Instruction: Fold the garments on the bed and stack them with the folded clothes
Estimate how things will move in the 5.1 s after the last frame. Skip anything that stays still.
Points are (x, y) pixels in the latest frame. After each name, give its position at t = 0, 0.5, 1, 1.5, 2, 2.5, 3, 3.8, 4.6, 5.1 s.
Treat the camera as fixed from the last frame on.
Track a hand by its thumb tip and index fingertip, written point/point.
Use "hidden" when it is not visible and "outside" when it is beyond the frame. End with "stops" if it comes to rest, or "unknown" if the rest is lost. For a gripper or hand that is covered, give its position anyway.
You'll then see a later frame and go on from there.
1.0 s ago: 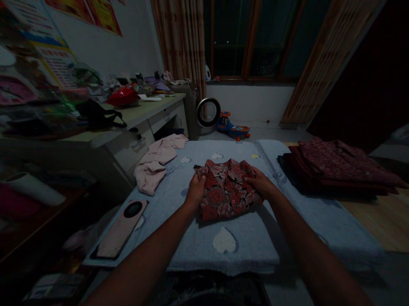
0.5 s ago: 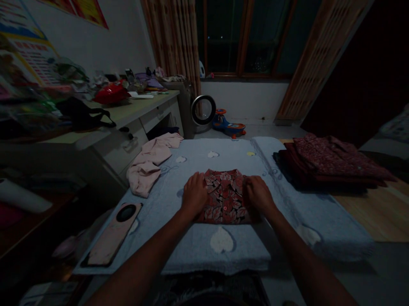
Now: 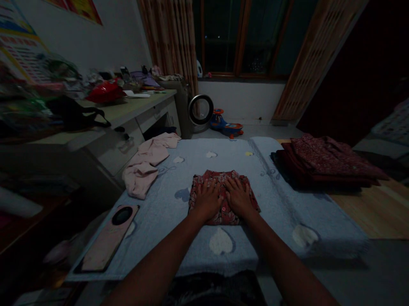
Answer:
red floral shirt: (223, 198) (221, 198) (222, 198) (221, 198) (222, 197) (220, 198) (219, 198) (266, 176) (342, 142) (334, 151)
left hand: (223, 195)/(222, 183) (214, 189)/(216, 179) (202, 179)/(202, 177) (204, 180)/(205, 172) (219, 192)/(217, 180) (201, 189)/(196, 182) (208, 188)/(207, 182) (252, 174)/(250, 153) (335, 140)/(335, 125) (318, 148)/(316, 138)
right hand: (227, 192)/(224, 181) (234, 185)/(229, 176) (242, 177)/(239, 176) (237, 177)/(236, 172) (224, 187)/(224, 177) (240, 191)/(249, 190) (240, 190)/(240, 183) (292, 168)/(281, 157) (370, 134)/(360, 130) (358, 142)/(363, 137)

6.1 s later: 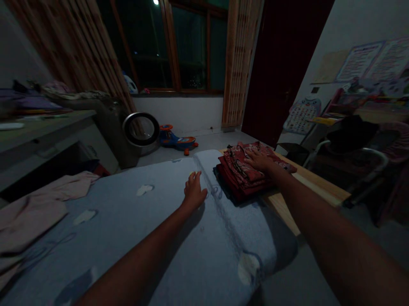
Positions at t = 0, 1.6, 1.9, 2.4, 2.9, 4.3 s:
pale pink shirt: (33, 212) hidden outside outside (46, 248) (170, 213)
blue blanket with hearts: (160, 217) (160, 217) (160, 217) (160, 217) (160, 217) (157, 260)
right hand: (245, 161)/(243, 155) (177, 216)/(178, 210) (177, 216)/(178, 212) (177, 216)/(178, 211) (126, 228)/(129, 223) (198, 215)/(202, 203)

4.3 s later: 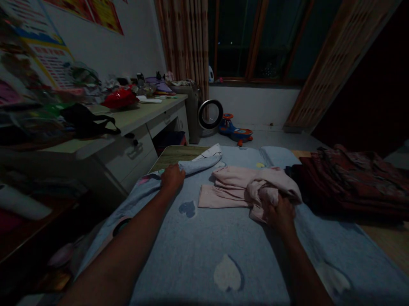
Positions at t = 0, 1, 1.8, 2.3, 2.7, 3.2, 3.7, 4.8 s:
pale pink shirt: (252, 190) (251, 189) (250, 190) (250, 190) (248, 191) (252, 191) (256, 204) (243, 214)
left hand: (182, 170)/(178, 169) (177, 168)/(174, 159) (189, 159)/(184, 149) (179, 158)/(176, 153) (180, 159)/(177, 157) (237, 199)/(248, 182) (234, 189)/(239, 185) (223, 203)/(223, 204)
right hand: (269, 203)/(273, 195) (264, 207)/(269, 195) (265, 208)/(267, 198) (264, 208)/(267, 196) (264, 208)/(266, 197) (265, 197)/(262, 187) (278, 202)/(267, 202) (266, 211)/(258, 200)

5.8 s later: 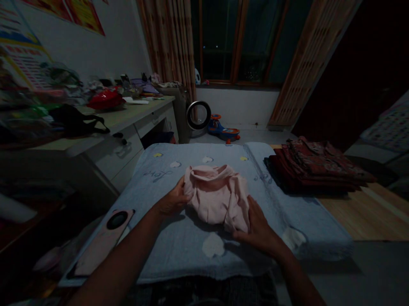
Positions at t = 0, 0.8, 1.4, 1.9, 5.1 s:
pale pink shirt: (216, 196) (218, 172) (214, 182) (215, 179) (218, 175)
left hand: (192, 195)/(194, 172) (176, 134)/(172, 125) (191, 182)/(192, 177) (220, 187)/(216, 177) (178, 148)/(175, 136)
right hand: (232, 236)/(241, 200) (251, 160)/(247, 155) (229, 197)/(233, 178) (228, 197)/(224, 187) unknown

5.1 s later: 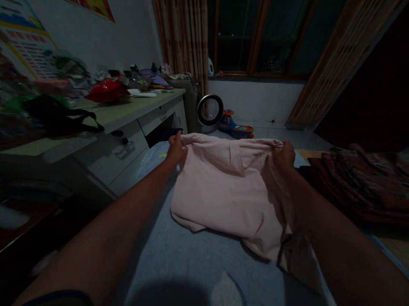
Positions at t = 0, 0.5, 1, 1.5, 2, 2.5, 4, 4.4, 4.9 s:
pale pink shirt: (231, 187) (234, 192) (232, 200) (226, 208) (230, 208) (230, 208) (228, 213) (231, 217) (230, 219)
left hand: (186, 151)/(183, 137) (188, 199)/(177, 185) (175, 218)/(179, 199) (199, 262)/(206, 242) (211, 263)/(229, 245) (220, 244)/(226, 239) outside/(230, 305) (213, 268)/(226, 248) (206, 304)/(217, 295)

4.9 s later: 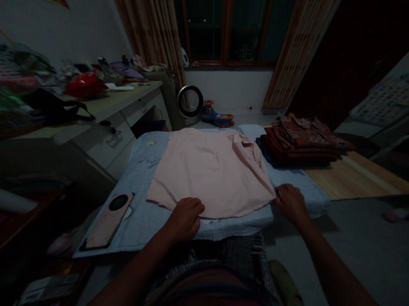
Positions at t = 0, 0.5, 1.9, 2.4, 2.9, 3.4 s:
pale pink shirt: (210, 173) (208, 173) (207, 177) (207, 179) (200, 178) (202, 176)
left hand: (197, 219)/(203, 214) (208, 218)/(212, 215) (144, 197)/(145, 193) (174, 193)/(175, 187) unknown
right hand: (278, 195)/(276, 192) (273, 189)/(269, 186) (261, 179)/(262, 180) (235, 173)/(236, 168) (221, 150)/(221, 149) (218, 150)/(219, 146)

